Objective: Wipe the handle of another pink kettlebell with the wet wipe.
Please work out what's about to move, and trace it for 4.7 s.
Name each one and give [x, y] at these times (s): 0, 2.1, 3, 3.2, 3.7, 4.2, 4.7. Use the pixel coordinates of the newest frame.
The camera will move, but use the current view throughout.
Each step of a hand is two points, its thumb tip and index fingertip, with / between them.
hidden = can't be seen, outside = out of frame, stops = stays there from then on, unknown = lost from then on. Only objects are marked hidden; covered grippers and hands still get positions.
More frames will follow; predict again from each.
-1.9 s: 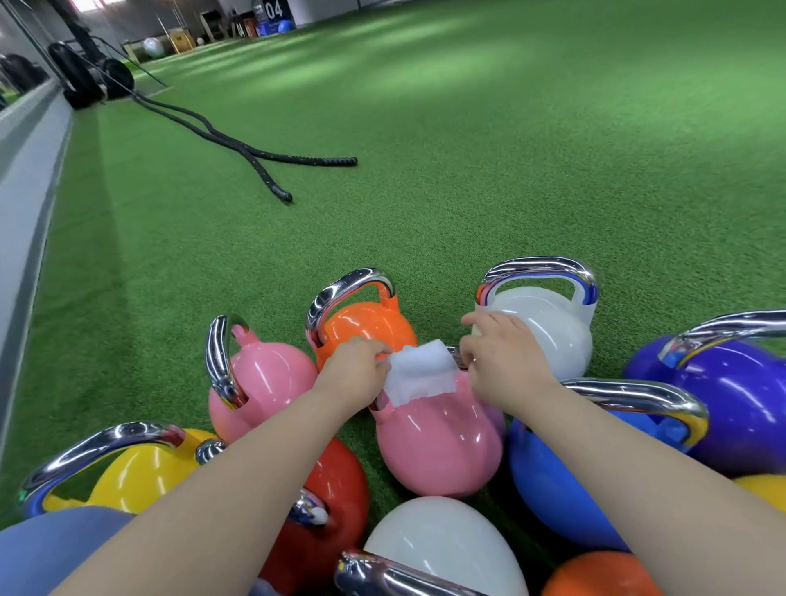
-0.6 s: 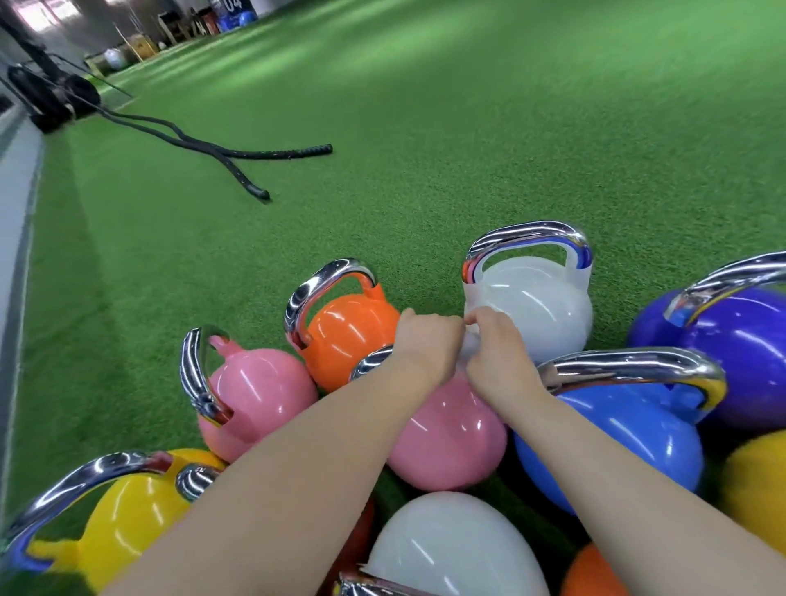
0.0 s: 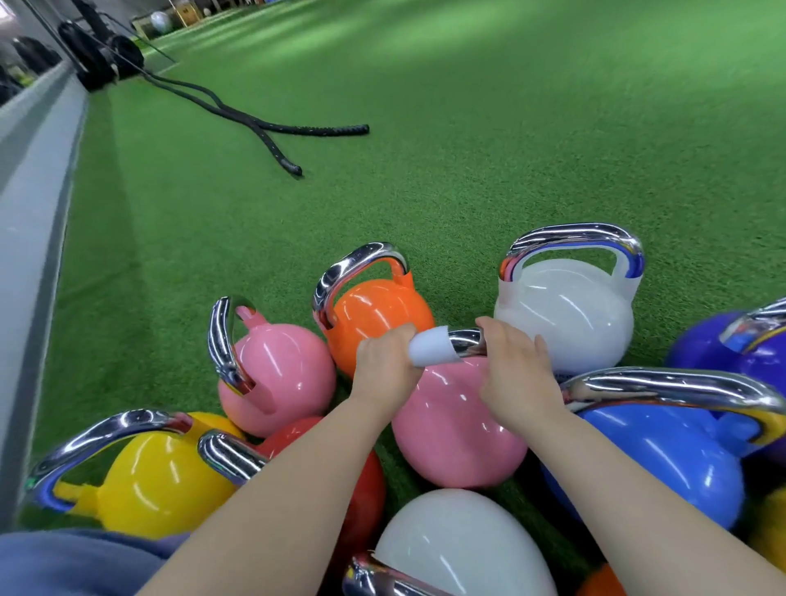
white wet wipe: [431, 348] [397, 397] [402, 398] [405, 398] [407, 401] [398, 352] [384, 380]
left hand: [416, 353]/[412, 354] [394, 415]/[405, 397] [403, 405]/[394, 411] [406, 400]/[399, 412] [408, 406]/[406, 374] [426, 363]/[410, 364] [417, 375]/[405, 357]
right hand: [491, 370]/[477, 314] [464, 366]/[456, 328] [465, 359]/[456, 324] [464, 362]/[456, 325] [465, 364]/[457, 325] [461, 365]/[452, 321] [448, 427]/[413, 417]

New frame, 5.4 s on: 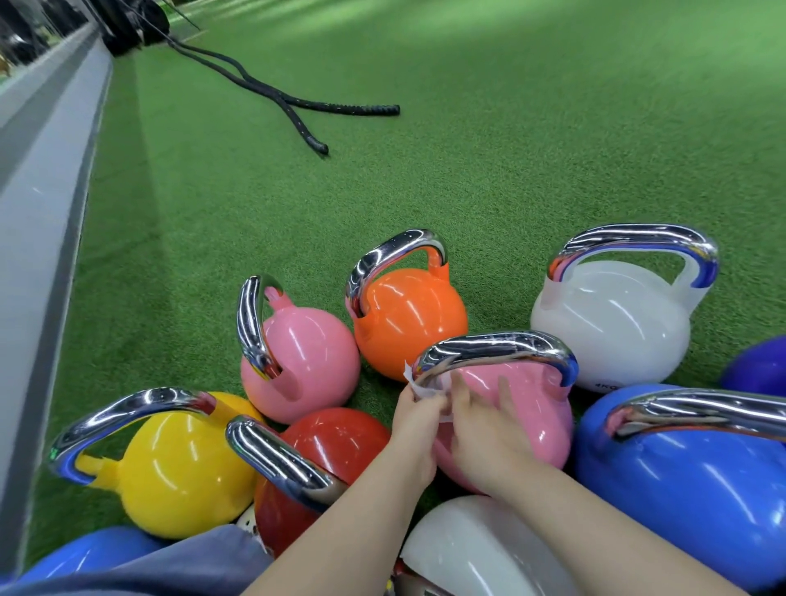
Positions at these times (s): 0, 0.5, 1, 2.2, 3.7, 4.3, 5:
white wet wipe: [427, 387] [429, 396] [430, 393] [430, 376] [477, 346] [461, 351] [542, 339]
left hand: [455, 405]/[453, 381] [448, 441]/[451, 396] [438, 402]/[442, 382] [443, 381]/[437, 350] [485, 361]/[481, 326] [480, 370]/[442, 356] [545, 356]/[506, 324]
right hand: [444, 418]/[455, 359] [441, 398]/[433, 397] [448, 388]/[435, 385] [456, 411]/[424, 369] [463, 405]/[456, 359] [492, 410]/[484, 370] [560, 378]/[554, 360]

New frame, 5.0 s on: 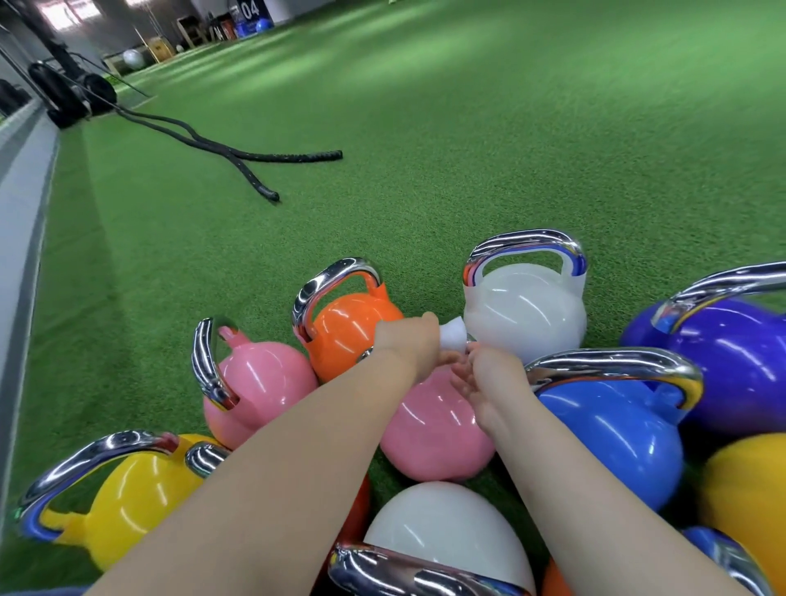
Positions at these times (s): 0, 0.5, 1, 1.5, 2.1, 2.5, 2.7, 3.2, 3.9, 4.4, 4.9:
white wet wipe: [453, 334] [429, 344] [429, 346] [450, 348] [413, 348] [465, 344] [459, 342] [432, 360] [480, 391] [445, 371] [409, 353]
left hand: [456, 348]/[424, 326] [443, 366]/[418, 307] [400, 358]/[398, 358] [438, 351]/[438, 315] [411, 357]/[399, 338] [435, 334]/[444, 323] [440, 332]/[445, 325] [404, 369]/[423, 346] [467, 379]/[476, 358] [404, 374]/[432, 325] [374, 373]/[390, 344]
right hand: [468, 363]/[458, 348] [437, 343]/[446, 362] [448, 319]/[451, 322] [477, 302]/[474, 305] [506, 295]/[495, 304] [481, 310]/[472, 311] [470, 333]/[468, 338] [465, 338]/[456, 359] [511, 293]/[486, 302] [463, 357]/[453, 329] [415, 357]/[414, 340]

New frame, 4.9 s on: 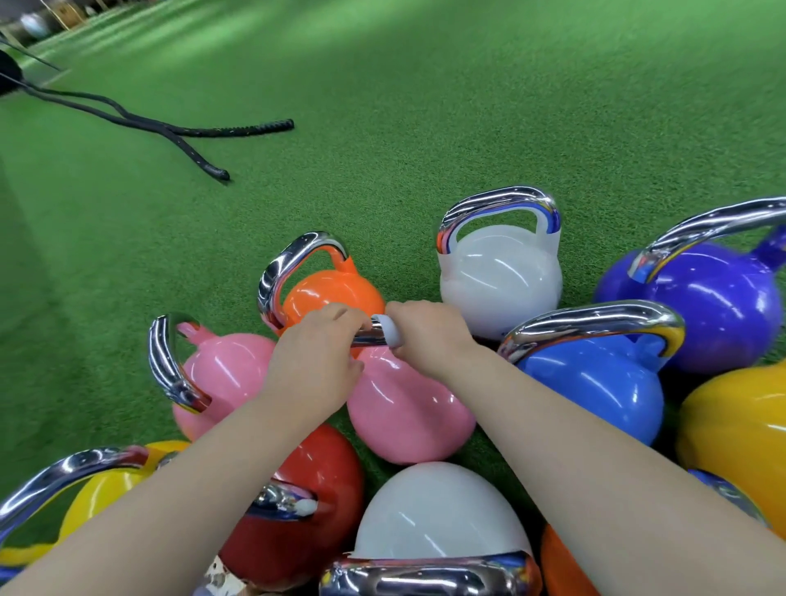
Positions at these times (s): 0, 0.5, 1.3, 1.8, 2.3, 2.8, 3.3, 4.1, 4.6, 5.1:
white wet wipe: [388, 331] [376, 340] [375, 330] [419, 327] [447, 371] [452, 368] [452, 366] [451, 374] [452, 366] [446, 338]
left hand: [353, 357]/[366, 324] [368, 374]/[378, 331] [361, 384]/[364, 327] [378, 391]/[381, 330] [376, 388]/[384, 331] [375, 387]/[383, 336] [377, 391]/[384, 336] [375, 391]/[384, 336] stops
right hand: [395, 334]/[392, 317] [383, 328]/[379, 317] [389, 322]/[384, 314] [407, 326]/[418, 333] [427, 376]/[451, 352] [446, 381]/[461, 361] [428, 368]/[444, 367] [442, 370]/[446, 351] [430, 367]/[444, 351] [430, 349]/[435, 341]

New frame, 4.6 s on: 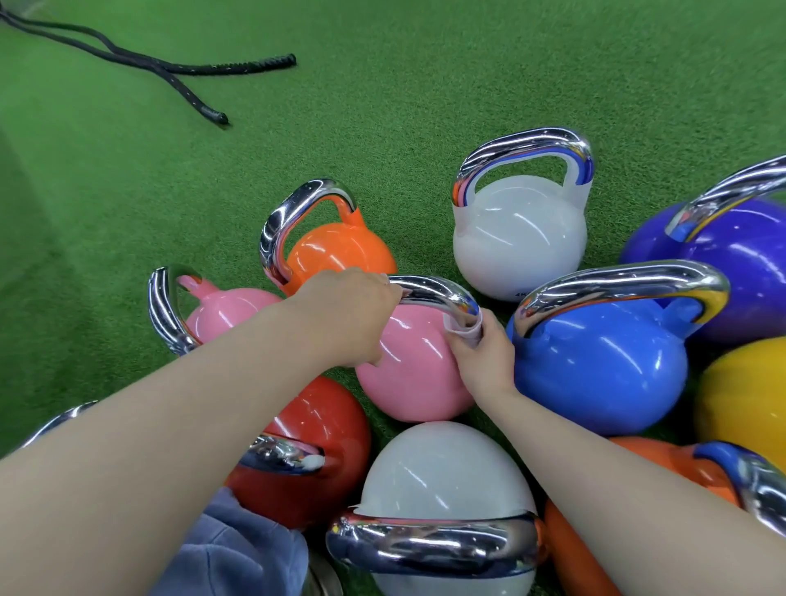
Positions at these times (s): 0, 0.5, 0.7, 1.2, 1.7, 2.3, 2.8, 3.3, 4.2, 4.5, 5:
white wet wipe: [464, 327] [461, 297] [461, 322] [467, 309] [475, 295] [481, 315] [485, 329] [448, 351] [453, 342] [461, 350] [459, 341]
left hand: [382, 354]/[395, 295] [380, 356]/[394, 294] [381, 357]/[397, 291] [379, 358]/[399, 289] [376, 364]/[396, 286] [378, 358]/[392, 282] [378, 358]/[391, 278] [379, 358]/[383, 287] [419, 376]/[438, 332] [432, 367]/[461, 324] [428, 332]/[448, 320]
right hand: [441, 327]/[456, 311] [443, 308]/[449, 301] [441, 321]/[451, 312] [442, 320]/[450, 311] [405, 280]/[396, 263] [420, 317]/[448, 309] [415, 340]/[474, 325] [455, 340]/[472, 319] [441, 331]/[466, 319] [449, 331]/[465, 334] [451, 349]/[450, 324]

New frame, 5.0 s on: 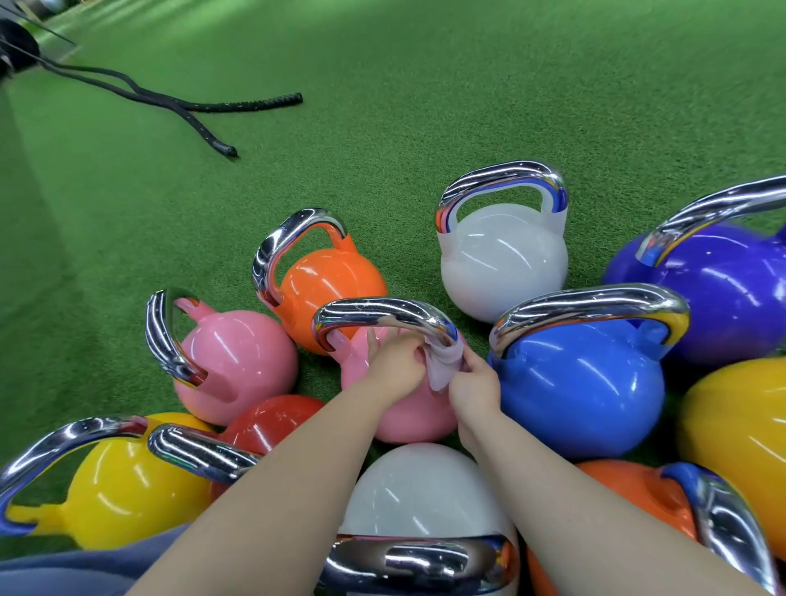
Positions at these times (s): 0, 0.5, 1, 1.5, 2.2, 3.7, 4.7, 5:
white wet wipe: [442, 362] [446, 362] [447, 352] [444, 339] [447, 353] [449, 338] [414, 312] [358, 313]
left hand: [410, 353]/[431, 342] [429, 348]/[439, 334] [430, 369]/[428, 338] [412, 383]/[431, 344] [409, 394]/[438, 380] [430, 389]/[453, 337] [411, 368]/[417, 305] [375, 368]/[373, 322]
right hand: [434, 370]/[435, 345] [438, 375]/[438, 349] [453, 363]/[465, 361] [442, 346]/[442, 320] [449, 358]/[460, 319] [438, 354]/[439, 326] [399, 329]/[409, 301] [369, 315]/[365, 283]

